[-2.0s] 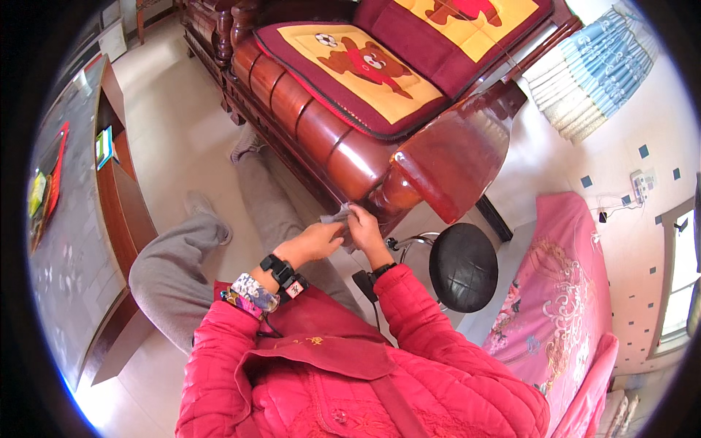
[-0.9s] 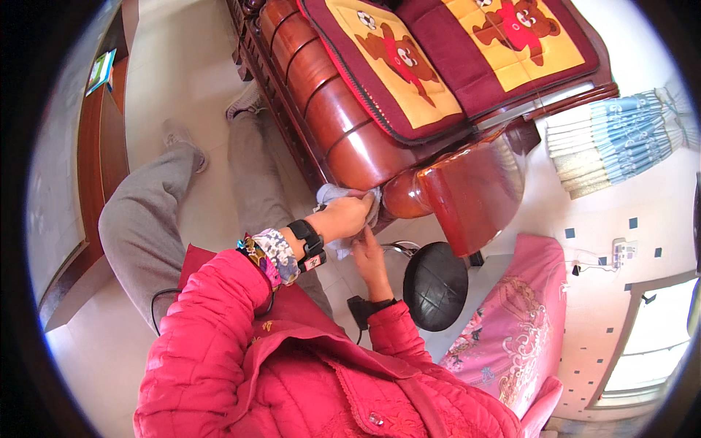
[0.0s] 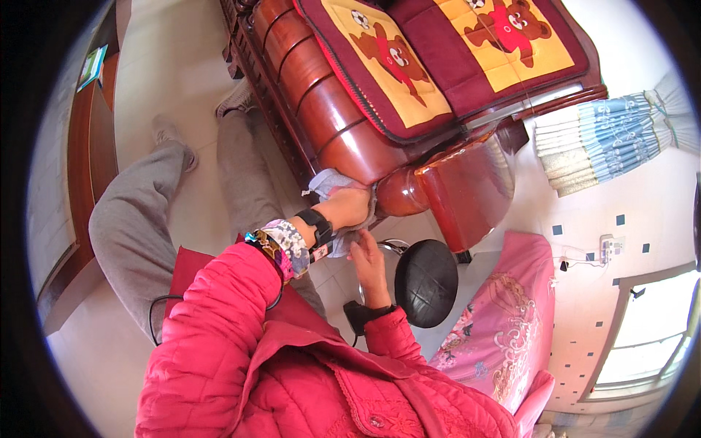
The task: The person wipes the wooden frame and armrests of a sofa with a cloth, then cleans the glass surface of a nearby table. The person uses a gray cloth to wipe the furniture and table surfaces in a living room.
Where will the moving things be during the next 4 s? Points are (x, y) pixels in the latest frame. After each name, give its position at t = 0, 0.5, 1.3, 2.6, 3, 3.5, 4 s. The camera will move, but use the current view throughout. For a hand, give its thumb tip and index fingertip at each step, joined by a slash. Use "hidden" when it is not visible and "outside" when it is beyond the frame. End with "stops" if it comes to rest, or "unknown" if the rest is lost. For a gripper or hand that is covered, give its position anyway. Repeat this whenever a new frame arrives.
gray cloth: (342, 201) (339, 211) (331, 221) (350, 241) (380, 177) (345, 210) (325, 203)
left hand: (363, 204)/(361, 199) (352, 223)/(355, 209) (335, 224)/(341, 213) (356, 208)/(352, 208) (400, 202)/(405, 186) (362, 241)/(369, 233) (329, 220)/(333, 211)
right hand: (352, 246)/(356, 231) (343, 261)/(344, 247) (345, 264)/(343, 257) (390, 264)/(389, 257) (405, 218)/(420, 201) (352, 254)/(363, 233) (330, 234)/(340, 210)

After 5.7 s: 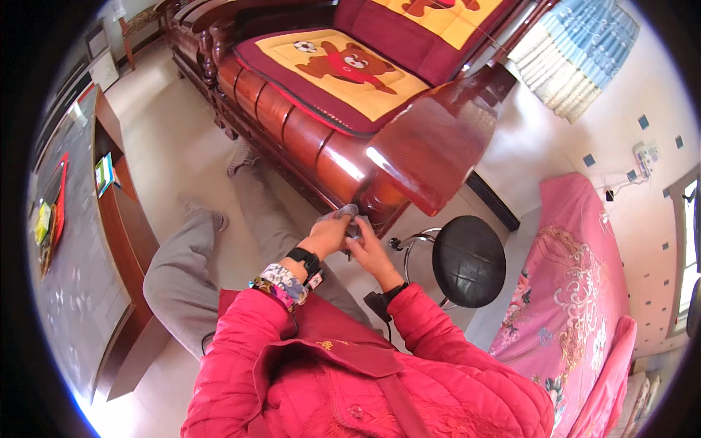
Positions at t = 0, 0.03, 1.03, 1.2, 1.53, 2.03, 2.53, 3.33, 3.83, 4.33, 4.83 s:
gray cloth: (348, 221) (348, 221) (300, 186) (287, 169) (272, 155) (302, 184) (279, 179) (169, 180) (152, 194) (129, 174) (130, 182)
left hand: (345, 238)/(349, 217) (346, 237)/(349, 216) (295, 191)/(296, 186) (285, 178)/(286, 174) (272, 162)/(272, 159) (314, 196)/(312, 191) (271, 173)/(280, 162) (149, 177)/(157, 174) (141, 198)/(147, 192) (117, 187)/(118, 177) (111, 181)/(117, 172)
right hand: (349, 242)/(357, 221) (349, 240)/(356, 220) (306, 210)/(316, 188) (286, 192)/(296, 169) (272, 178)/(278, 155) (307, 211)/(312, 186) (286, 211)/(277, 178) (279, 79)/(273, 69) (293, 91)/(284, 88) (294, 86)/(287, 85) (277, 90)/(268, 82)

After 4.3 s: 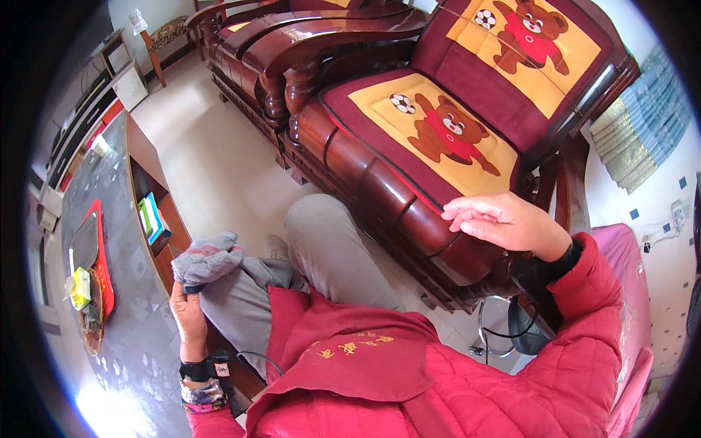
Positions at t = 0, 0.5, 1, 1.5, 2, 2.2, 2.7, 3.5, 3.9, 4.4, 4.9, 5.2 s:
gray cloth: (207, 261) (218, 282) (310, 231) (373, 222) (315, 174) (289, 155) (342, 219) (291, 172) (381, 260) (384, 262) (375, 252) (370, 246)
left hand: (194, 280)/(191, 264) (192, 284)/(195, 269) (286, 227)/(298, 223) (373, 229)/(371, 226) (317, 182)/(318, 176) (299, 165)/(296, 163) (359, 225)/(359, 222) (304, 175)/(304, 178) (384, 259)/(384, 259) (376, 257)/(378, 250) (417, 302)/(419, 301) (438, 326)/(450, 322)
right hand: (466, 228)/(448, 213) (484, 273)/(467, 251) (385, 255)/(371, 242) (375, 91)/(366, 88) (337, 116)/(330, 116) (334, 116)/(328, 115) (330, 118)/(325, 117) (334, 127)/(329, 125) (323, 124)/(320, 122) (320, 122)/(318, 121) (320, 117)/(320, 118) (315, 119)/(315, 120)

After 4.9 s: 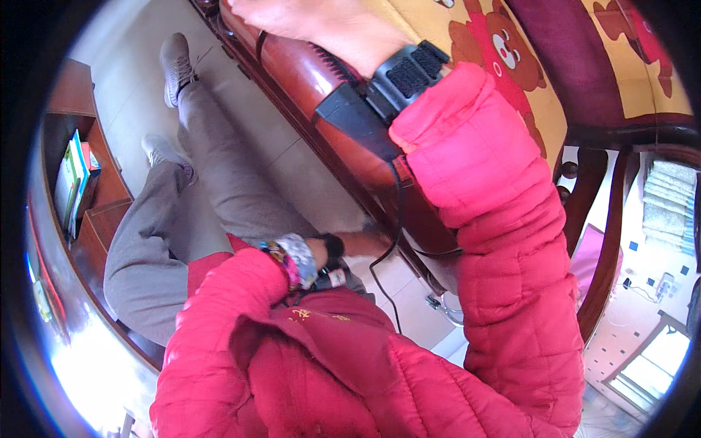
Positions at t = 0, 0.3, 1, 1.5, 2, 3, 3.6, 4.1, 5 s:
gray cloth: (336, 187) (330, 178) (317, 156) (217, 26) (221, 35) (223, 34) (255, 99) (207, 25) (228, 42)
left hand: (379, 249)/(382, 247) (398, 274)/(412, 272) (317, 156)/(316, 157) (224, 29)/(225, 25) (228, 3)/(232, 4) (224, 28)/(226, 24) (255, 82)/(253, 85) (233, 22)/(236, 7) (237, 52)/(253, 36)
right hand: outside outside outside outside outside (335, 11)/(317, 7) (328, 10)/(310, 5) (316, 16)/(300, 11) (312, 17)/(299, 13)

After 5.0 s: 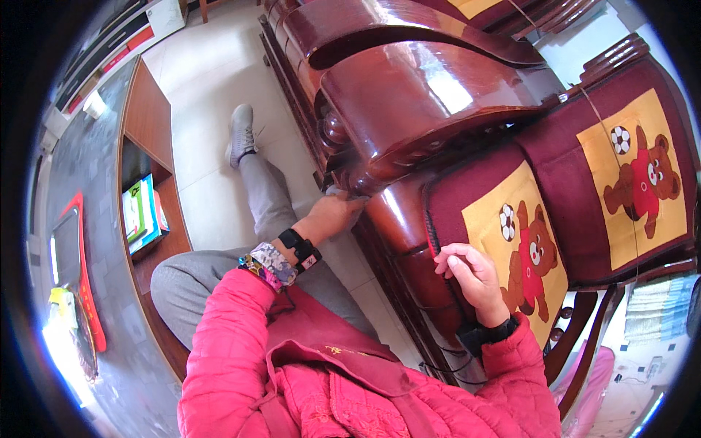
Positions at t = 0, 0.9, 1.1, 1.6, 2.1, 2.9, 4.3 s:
gray cloth: (343, 198) (388, 167) (370, 176) (357, 172) (385, 187) (352, 177) (421, 264)
left hand: (349, 212)/(364, 201) (393, 191)/(405, 165) (363, 171)/(370, 151) (366, 128)/(368, 109) (382, 166)/(379, 137) (353, 128)/(344, 102) (417, 208)/(453, 168)
right hand: (451, 261)/(442, 251) (443, 263)/(434, 256) (441, 262)/(432, 255) (434, 263)/(429, 255) (431, 262)/(425, 254) (422, 262)/(416, 258) (432, 256)/(424, 223)

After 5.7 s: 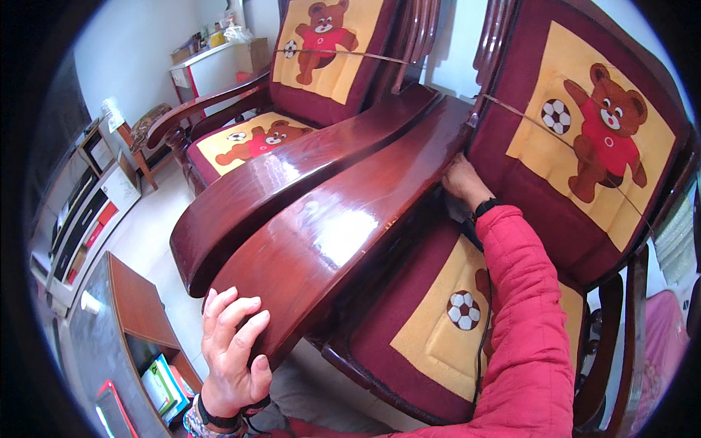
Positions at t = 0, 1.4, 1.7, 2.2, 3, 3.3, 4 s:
gray cloth: hidden (362, 291) (354, 286) (328, 316) (305, 351) (299, 360) (339, 319)
left hand: (267, 353)/(264, 319) (263, 313)/(268, 288) (268, 314)/(270, 289) (261, 314)/(262, 292) (255, 311)/(261, 293) (283, 306)/(283, 290) (342, 339)/(332, 331)
right hand: (443, 173)/(443, 166) (361, 308)/(358, 306) (351, 304)/(341, 293) (328, 345)/(316, 333) (269, 331)/(256, 317) (319, 355)/(305, 335) (344, 305)/(334, 299)

